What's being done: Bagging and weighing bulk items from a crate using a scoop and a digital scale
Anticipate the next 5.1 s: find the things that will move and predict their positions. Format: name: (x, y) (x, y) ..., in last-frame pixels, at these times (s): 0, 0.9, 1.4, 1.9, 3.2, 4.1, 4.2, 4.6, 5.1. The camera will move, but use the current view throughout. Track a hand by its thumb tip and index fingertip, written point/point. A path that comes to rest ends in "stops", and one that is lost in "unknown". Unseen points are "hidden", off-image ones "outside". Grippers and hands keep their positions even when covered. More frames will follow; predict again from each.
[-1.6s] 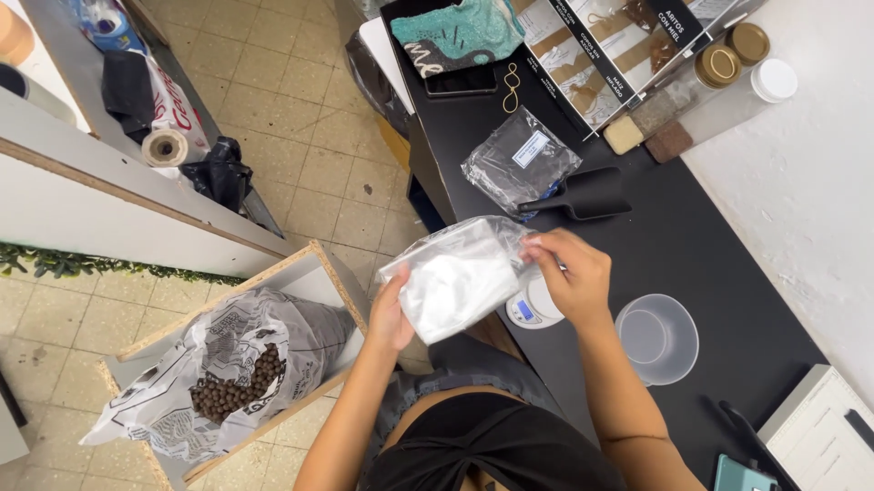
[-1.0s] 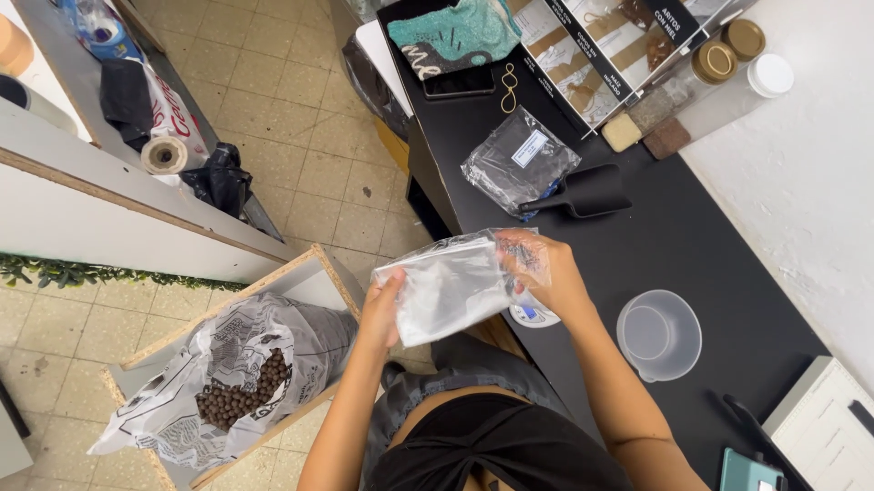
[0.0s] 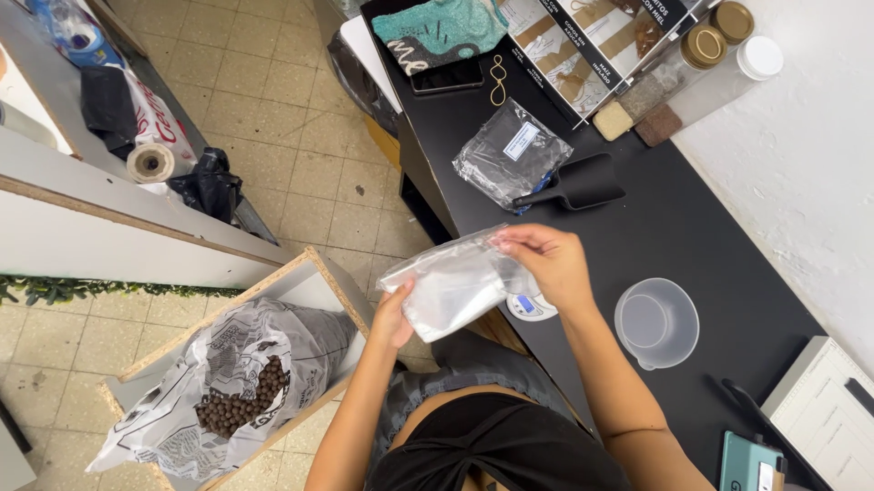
pack of clear plastic bags: (455, 285) (430, 266) (431, 232) (487, 161) (496, 149) stops
small clear plastic bag: (471, 266) (617, 165) (571, 232) (555, 271) outside outside outside (347, 468) (367, 383)
left hand: (414, 279)/(417, 269) (386, 270)/(393, 259) (395, 246)/(404, 242) (459, 173)/(464, 174) outside outside outside (332, 467)/(331, 480) (341, 403)/(336, 404)
right hand: (500, 247)/(499, 230) (641, 196)/(717, 136) (615, 281)/(664, 167) (587, 325)/(591, 254) (261, 402)/(229, 382) outside/(249, 476) (215, 481)/(240, 467) (342, 486)/(339, 463) (380, 360)/(377, 354)

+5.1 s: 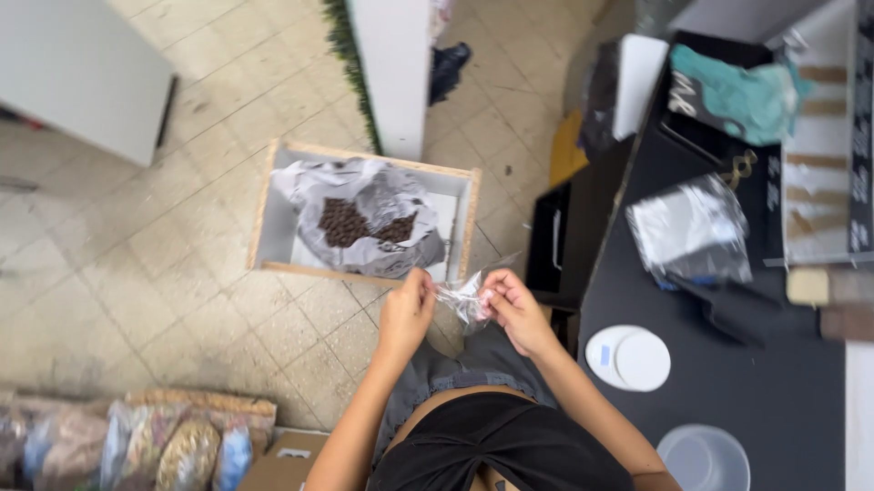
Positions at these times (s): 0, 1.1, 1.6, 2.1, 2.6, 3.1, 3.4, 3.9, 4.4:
small clear plastic bag: (462, 299) (505, 312) (532, 321) (557, 317) (569, 312) (559, 301) (505, 309) (404, 310) (322, 268)
black plastic scoop: (740, 312) (740, 312) (740, 312) (740, 312) (740, 312) (740, 312) (740, 312) (775, 304) (529, 142)
left hand: (431, 295)/(428, 293) (492, 310)/(501, 298) (509, 288)/(519, 286) (527, 295)/(539, 287) (549, 300)/(556, 297) (541, 285)/(551, 276) (493, 289)/(504, 288) (371, 300)/(391, 296) (314, 227)/(329, 221)
right hand: (486, 292)/(487, 286) (524, 311)/(534, 309) (546, 336)/(553, 330) (580, 336)/(585, 327) (543, 338)/(558, 318) (539, 336)/(539, 326) (691, 280)/(705, 283) (745, 319)/(763, 313) (552, 216)/(562, 180)

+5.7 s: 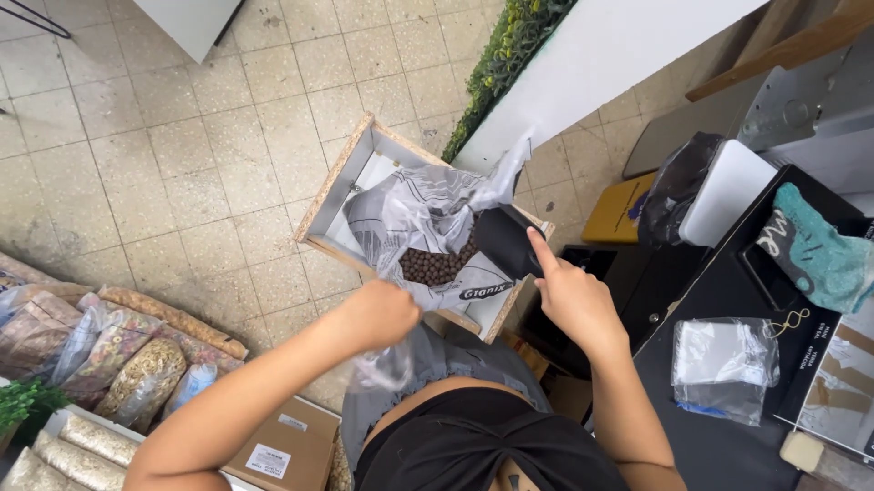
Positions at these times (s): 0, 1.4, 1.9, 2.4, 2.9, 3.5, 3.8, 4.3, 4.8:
small clear plastic bag: (385, 364) (415, 330) (427, 329) (433, 322) (437, 334) (431, 331) (433, 333) (431, 325) (468, 260)
black plastic scoop: (508, 241) (479, 216) (476, 238) (455, 247) (447, 257) (449, 249) (454, 250) (464, 253) (519, 268)
large printed sack of chocolate cereal balls: (434, 243) (447, 229) (432, 232) (425, 220) (426, 229) (429, 238) stops
left hand: (397, 321)/(396, 326) (412, 278)/(415, 279) (430, 292)/(423, 290) (435, 283)/(425, 291) (441, 294)/(431, 301) (439, 296)/(431, 293) (437, 296)/(431, 296) (421, 295)/(420, 287) (442, 250)/(449, 238)
right hand: (543, 286)/(534, 234) (485, 244)/(473, 209) (488, 259)/(486, 218) (464, 258)/(469, 216) (456, 274)/(465, 228) (471, 275)/(480, 227) (490, 281)/(494, 233) (510, 287)/(509, 232) (556, 303)/(558, 246)

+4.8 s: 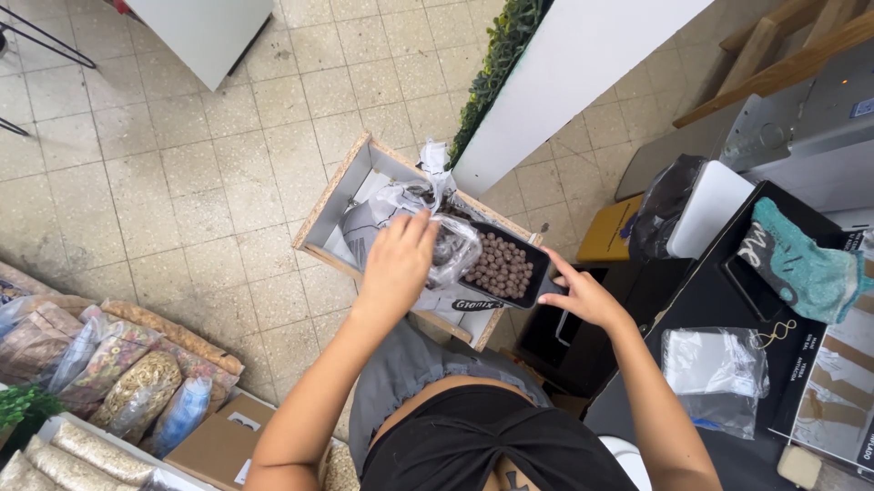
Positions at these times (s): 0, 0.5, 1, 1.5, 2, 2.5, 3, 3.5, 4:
small clear plastic bag: (451, 250) (417, 257) (420, 254) (420, 256) (419, 256) (427, 234) (423, 215) (427, 211) (429, 207)
black plastic scoop: (503, 266) (496, 270) (483, 261) (475, 266) (472, 270) (461, 254) (455, 256) (442, 263) (444, 266)
left hand: (426, 240)/(433, 229) (422, 255)/(416, 245) (419, 243)/(432, 236) (420, 267)/(442, 232) (419, 270)/(442, 236) (409, 239)/(417, 207) (401, 221)/(410, 186) (408, 221)/(420, 180) (414, 225)/(424, 179)
right hand: (538, 299)/(540, 246) (538, 304)/(539, 250) (523, 296)/(529, 249) (514, 304)/(523, 253) (504, 303)/(517, 255) (487, 277)/(488, 238) (467, 276)/(470, 248) (453, 284)/(445, 242) (467, 290)/(455, 240)

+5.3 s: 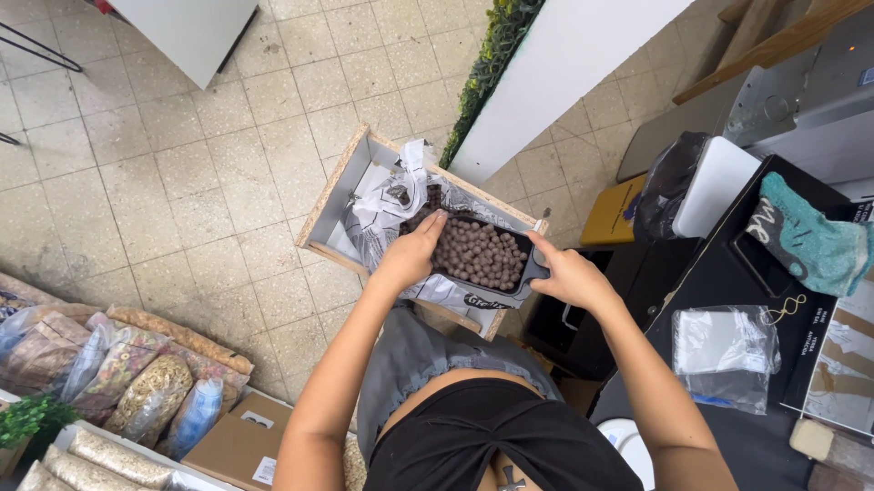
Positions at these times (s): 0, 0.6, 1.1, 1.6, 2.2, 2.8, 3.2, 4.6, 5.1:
small clear plastic bag: (426, 225) (429, 228) (435, 236) (438, 232) (451, 244) (613, 319) outside outside (682, 490)
black plastic scoop: (482, 255) (483, 254) (517, 275) (465, 241) (451, 244) (438, 247) stops
left hand: (418, 263)/(444, 218) (423, 264)/(443, 218) (421, 244)/(432, 211) (426, 230)/(426, 197) (422, 226)/(431, 225) (581, 302)/(594, 305) (757, 489)/outside (742, 468)/(749, 455) (647, 479)/(719, 471)
right hand: (535, 287)/(528, 235) (530, 287)/(528, 230) (560, 305)/(555, 250) (459, 258)/(463, 239) (486, 243)/(489, 265) (659, 374)/(625, 389) outside outside (635, 475)/outside

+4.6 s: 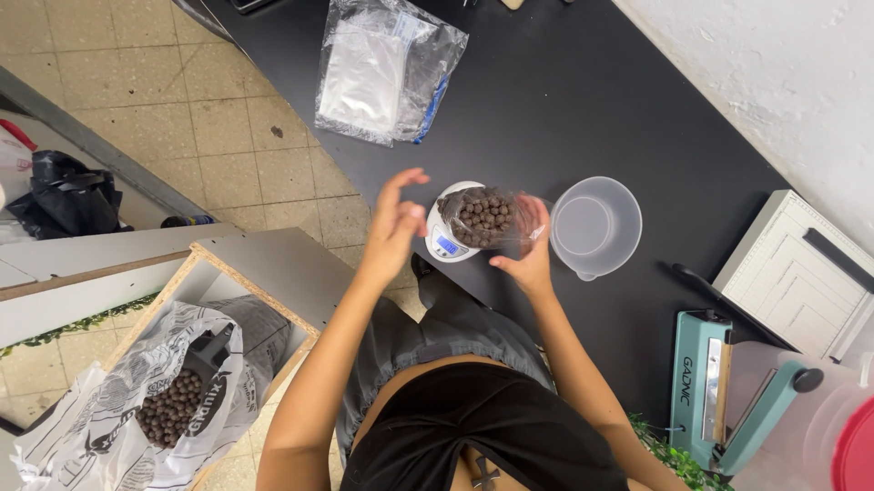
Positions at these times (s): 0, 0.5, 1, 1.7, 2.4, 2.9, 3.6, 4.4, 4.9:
small clear plastic bag: (485, 218) (478, 217) (385, 258) (139, 420) (151, 441) (152, 448) (161, 436) (144, 432) (144, 416)
large printed sack of chocolate cereal balls: (164, 402) (164, 402) (164, 402) (164, 402) (161, 422) (163, 421) (170, 409) (147, 433) (103, 471)
left hand: (417, 205)/(420, 174) (454, 255)/(462, 176) (392, 305)/(348, 224) (144, 442)/(106, 411) (205, 445)/(197, 447) (207, 448)/(201, 447) (210, 444)/(200, 444) (150, 490)/(142, 485) outside
right hand: (484, 263)/(539, 195) (455, 256)/(499, 176) (413, 296)/(402, 201) (192, 406)/(112, 391) (171, 423)/(130, 426) (169, 424)/(139, 425) (175, 416)/(150, 418) (154, 413)/(128, 411) (154, 405)/(125, 401)

